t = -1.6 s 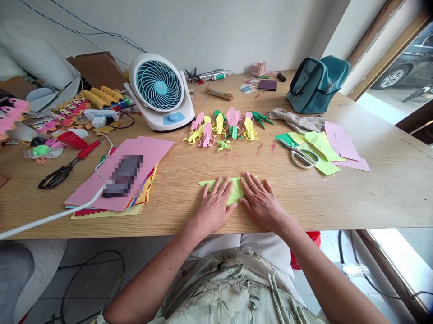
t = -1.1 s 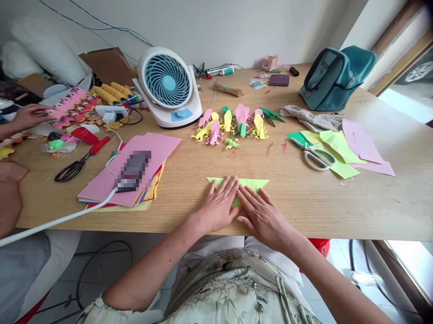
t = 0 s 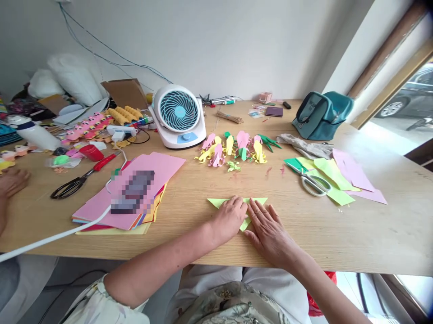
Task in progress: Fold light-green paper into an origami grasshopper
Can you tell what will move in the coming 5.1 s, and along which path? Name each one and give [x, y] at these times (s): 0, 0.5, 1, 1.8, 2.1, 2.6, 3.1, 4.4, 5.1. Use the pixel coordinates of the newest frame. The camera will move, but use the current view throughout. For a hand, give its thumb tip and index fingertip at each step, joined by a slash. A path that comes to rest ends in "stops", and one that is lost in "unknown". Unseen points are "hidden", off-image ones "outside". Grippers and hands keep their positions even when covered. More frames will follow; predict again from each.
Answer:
left hand: [247, 215]/[246, 209] [247, 219]/[248, 199] [246, 219]/[244, 196] [246, 220]/[244, 196] [247, 220]/[243, 197] [240, 211]/[243, 196] [236, 210]/[244, 198] [231, 199]/[237, 203] [231, 201]/[236, 204]
right hand: [245, 230]/[246, 205] [248, 223]/[245, 199] [242, 214]/[244, 194] [260, 198]/[261, 189] [257, 195]/[260, 192] [257, 191]/[260, 191] [254, 196]/[256, 193] [256, 194]/[258, 186] [255, 196]/[259, 180]

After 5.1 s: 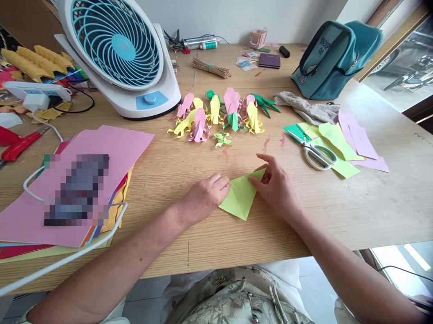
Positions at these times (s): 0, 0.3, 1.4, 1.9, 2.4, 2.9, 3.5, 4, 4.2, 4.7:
right hand: [252, 178]/[256, 157] [248, 180]/[256, 156] [248, 194]/[238, 192] [252, 202]/[240, 198] [255, 204]/[239, 198] [255, 206]/[238, 199] [251, 209]/[240, 202] [244, 209]/[243, 202] [244, 210]/[244, 203] [245, 211]/[238, 200]

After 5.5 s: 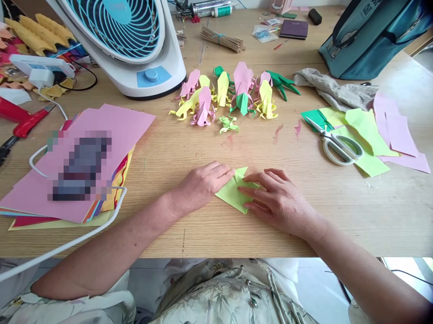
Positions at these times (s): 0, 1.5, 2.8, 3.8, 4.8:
left hand: [225, 179]/[235, 173] [223, 187]/[240, 182] [228, 196]/[240, 190] [228, 196]/[236, 191] [230, 198]/[239, 189]
right hand: [248, 203]/[240, 191] [252, 202]/[238, 193] [256, 213]/[245, 210] [255, 195]/[250, 194] [273, 206]/[262, 203]

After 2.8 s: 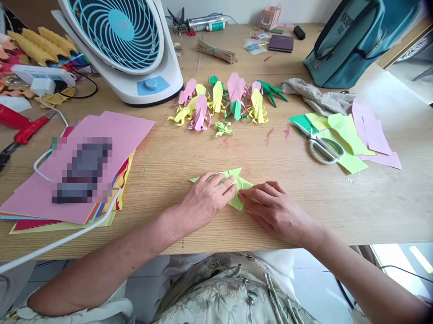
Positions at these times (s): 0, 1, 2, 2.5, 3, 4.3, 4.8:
light-green origami paper: [236, 189] [236, 189] [238, 189] [235, 191] [231, 188] [226, 186] [227, 189]
left hand: [225, 194]/[235, 188] [225, 195]/[232, 190] [227, 197]/[235, 188] [229, 207]/[237, 191] [237, 241]/[246, 212] [220, 172]/[216, 164] [234, 172]/[221, 170]
right hand: [251, 209]/[240, 207] [249, 193]/[245, 192] [265, 201]/[256, 200] [243, 189]/[228, 185] [243, 190]/[229, 186] [243, 194]/[233, 187] [242, 195]/[233, 187]

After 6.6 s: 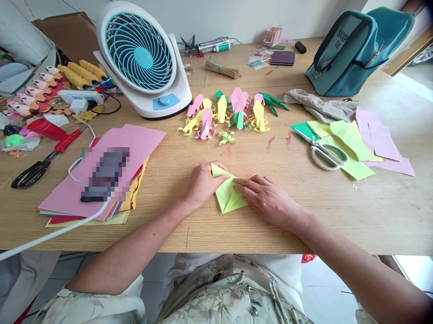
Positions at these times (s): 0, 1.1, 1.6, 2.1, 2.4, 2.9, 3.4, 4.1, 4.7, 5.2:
left hand: [228, 175]/[227, 175] [224, 200]/[233, 195] [225, 202]/[232, 197] [224, 207]/[230, 204] [223, 209]/[228, 208] [219, 213]/[227, 210] [218, 215]/[228, 214] [217, 217]/[227, 217] [217, 219]/[232, 214] [217, 220]/[232, 215]
right hand: [245, 199]/[236, 193] [249, 199]/[235, 190] [247, 195]/[235, 189] [247, 196]/[236, 188] [248, 196]/[237, 187] [248, 196]/[237, 187] [247, 196]/[236, 186] [248, 196]/[235, 186] [248, 197]/[233, 185] [245, 196]/[231, 183]

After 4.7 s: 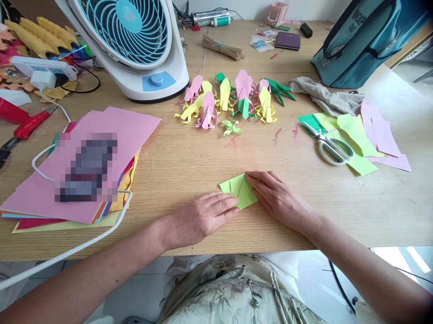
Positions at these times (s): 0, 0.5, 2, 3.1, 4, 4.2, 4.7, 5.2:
left hand: [225, 218]/[240, 212] [224, 219]/[240, 212] [224, 218]/[239, 212] [228, 220]/[239, 212] [228, 187]/[239, 179] [225, 186]/[240, 179] [209, 183]/[230, 181] [197, 189]/[225, 184]
right hand: [257, 193]/[241, 181] [253, 193]/[238, 179] [254, 189]/[244, 171] [239, 194]/[237, 178] [234, 196]/[236, 178] stops

